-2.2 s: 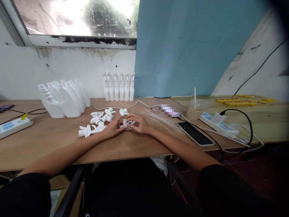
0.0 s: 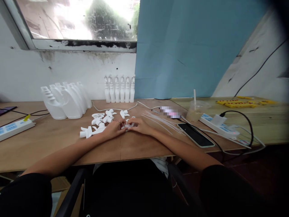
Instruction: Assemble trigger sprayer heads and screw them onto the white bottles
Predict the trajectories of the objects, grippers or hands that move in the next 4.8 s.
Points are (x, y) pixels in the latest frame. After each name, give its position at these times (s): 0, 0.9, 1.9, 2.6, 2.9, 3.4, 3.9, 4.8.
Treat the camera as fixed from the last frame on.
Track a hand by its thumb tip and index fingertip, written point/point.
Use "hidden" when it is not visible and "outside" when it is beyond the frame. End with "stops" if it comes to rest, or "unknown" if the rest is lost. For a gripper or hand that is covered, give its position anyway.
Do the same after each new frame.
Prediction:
white trigger sprayer head: (128, 127) (130, 127) (132, 128) (132, 127) (131, 128) (131, 128) (129, 119) (143, 107)
translucent dip tube: hidden hidden (144, 95) (139, 99) (132, 103) (126, 111) (119, 108) hidden
left hand: (126, 129)/(126, 125) (127, 129)/(128, 124) (130, 131)/(129, 131) (130, 131)/(130, 130) (130, 131)/(129, 130) (130, 130)/(128, 132) (128, 123)/(126, 126) (83, 106)/(67, 102)

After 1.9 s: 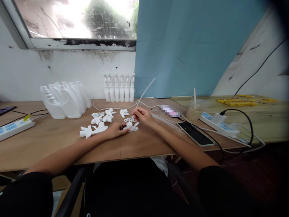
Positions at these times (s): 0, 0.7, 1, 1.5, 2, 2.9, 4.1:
white trigger sprayer head: (131, 127) (132, 126) (131, 127) (131, 127) (128, 119) (143, 106) (159, 99)
white plastic bottle: (71, 104) (71, 104) (71, 104) (71, 104) (71, 104) (69, 102) (103, 108)
translucent dip tube: (144, 94) (139, 98) (132, 102) (126, 110) (119, 107) hidden (149, 107)
left hand: (130, 130)/(128, 130) (130, 130)/(129, 129) (130, 130)/(129, 129) (130, 130)/(127, 131) (127, 122)/(125, 125) (82, 106)/(66, 101) (101, 117)/(107, 107)
right hand: (134, 111)/(133, 114) (131, 114)/(131, 117) (128, 121)/(130, 122) (128, 123)/(131, 124) (129, 123)/(129, 118) (141, 107)/(146, 104) (159, 99)/(161, 98)

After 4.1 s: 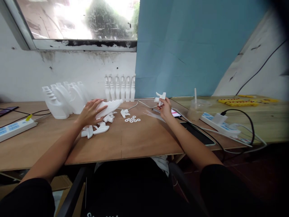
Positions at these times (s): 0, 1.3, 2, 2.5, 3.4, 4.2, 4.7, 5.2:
white trigger sprayer head: (160, 99) (141, 111) stops
white plastic bottle: (105, 108) (115, 116) stops
left hand: (103, 117)/(108, 107) (112, 124)/(120, 116) (113, 124)/(122, 117) stops
right hand: (160, 99)/(162, 98) (136, 115)/(139, 109) (136, 114)/(140, 110) (137, 112)/(140, 110) (136, 113)/(141, 110) (137, 112)/(141, 110) (137, 111)/(143, 109) (136, 113)/(137, 113)

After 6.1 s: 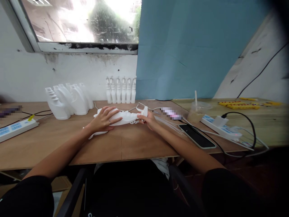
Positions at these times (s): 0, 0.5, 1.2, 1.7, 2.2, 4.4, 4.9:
white trigger sprayer head: (144, 112) (146, 109) (148, 107) (150, 101) (93, 72) hidden (101, 80)
white plastic bottle: (117, 118) (119, 118) (122, 118) (125, 119) (103, 92) hidden (104, 95)
left hand: (115, 125)/(123, 119) (117, 127)/(124, 116) (119, 128)/(126, 117) (117, 115)/(121, 110) (102, 97)/(98, 94) unknown
right hand: (137, 115)/(139, 115) (138, 118)/(137, 106) (139, 114)/(138, 107) (144, 109)/(141, 102) (140, 113)/(139, 107) (133, 122)/(133, 117) (137, 120)/(135, 121)

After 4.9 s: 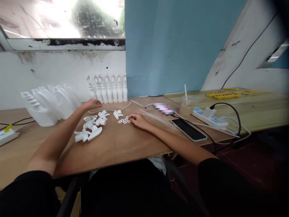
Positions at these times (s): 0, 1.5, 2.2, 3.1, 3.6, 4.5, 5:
white trigger sprayer head: (95, 133) (123, 131) (120, 128) stops
small white ring washer: hidden (128, 121) (125, 121) (120, 125) hidden hidden hidden
left hand: (101, 107)/(100, 106) (123, 133)/(127, 125) (123, 132)/(121, 127) stops
right hand: (130, 119)/(128, 120) (127, 121)/(127, 121) (125, 122)/(126, 121) (123, 130)/(122, 127) (122, 132)/(121, 126) (129, 118)/(127, 115) (148, 114)/(148, 114)

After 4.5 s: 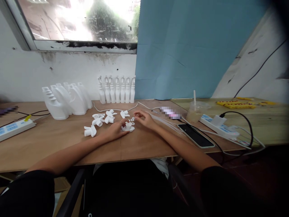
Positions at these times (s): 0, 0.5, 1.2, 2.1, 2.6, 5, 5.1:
white trigger sprayer head: (128, 127) (129, 128) (130, 129) (129, 128) (129, 128) (147, 104) (151, 101)
white plastic bottle: (57, 106) (57, 106) (57, 106) (57, 106) (57, 106) (33, 102) (32, 95)
translucent dip tube: hidden hidden (157, 96) (144, 99) (142, 98) hidden hidden
left hand: (130, 132)/(130, 123) (130, 131)/(130, 126) (130, 133)/(129, 129) (131, 133)/(131, 126) (131, 133)/(132, 126) (52, 105)/(37, 101) (52, 102)/(34, 98)
right hand: (136, 118)/(134, 116) (154, 117)/(155, 117) (160, 101)/(156, 99) (138, 112)/(136, 116) (136, 113)/(135, 116) (148, 107)/(147, 102) (150, 104)/(151, 100)

